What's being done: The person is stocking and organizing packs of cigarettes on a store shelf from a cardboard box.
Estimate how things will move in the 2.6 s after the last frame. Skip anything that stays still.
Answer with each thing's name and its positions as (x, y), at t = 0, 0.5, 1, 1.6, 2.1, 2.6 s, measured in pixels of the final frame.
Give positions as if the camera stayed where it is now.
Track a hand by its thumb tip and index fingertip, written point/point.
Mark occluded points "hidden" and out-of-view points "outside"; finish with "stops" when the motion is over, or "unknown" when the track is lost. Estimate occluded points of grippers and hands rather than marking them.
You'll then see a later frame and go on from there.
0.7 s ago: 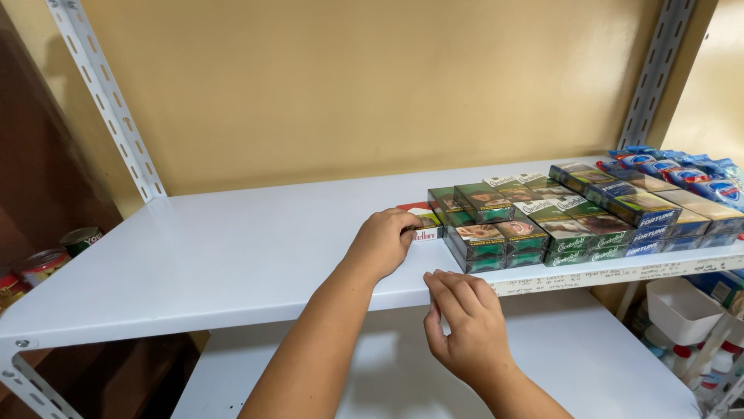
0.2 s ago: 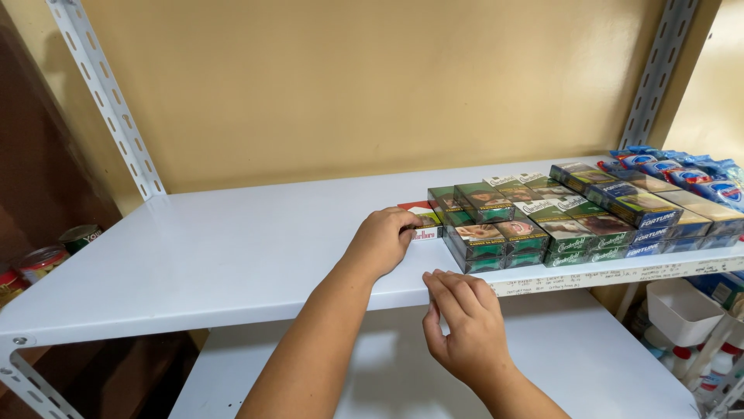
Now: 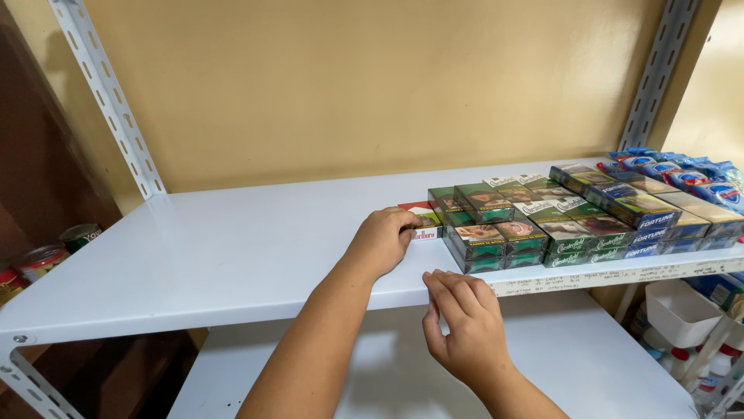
left hand: (411, 233)/(417, 225) (412, 234)/(417, 219) (407, 224)/(391, 180) (646, 326)/(680, 303) outside outside
right hand: (436, 305)/(428, 274) (436, 305)/(426, 273) (434, 310)/(424, 276) outside/(738, 354) outside outside

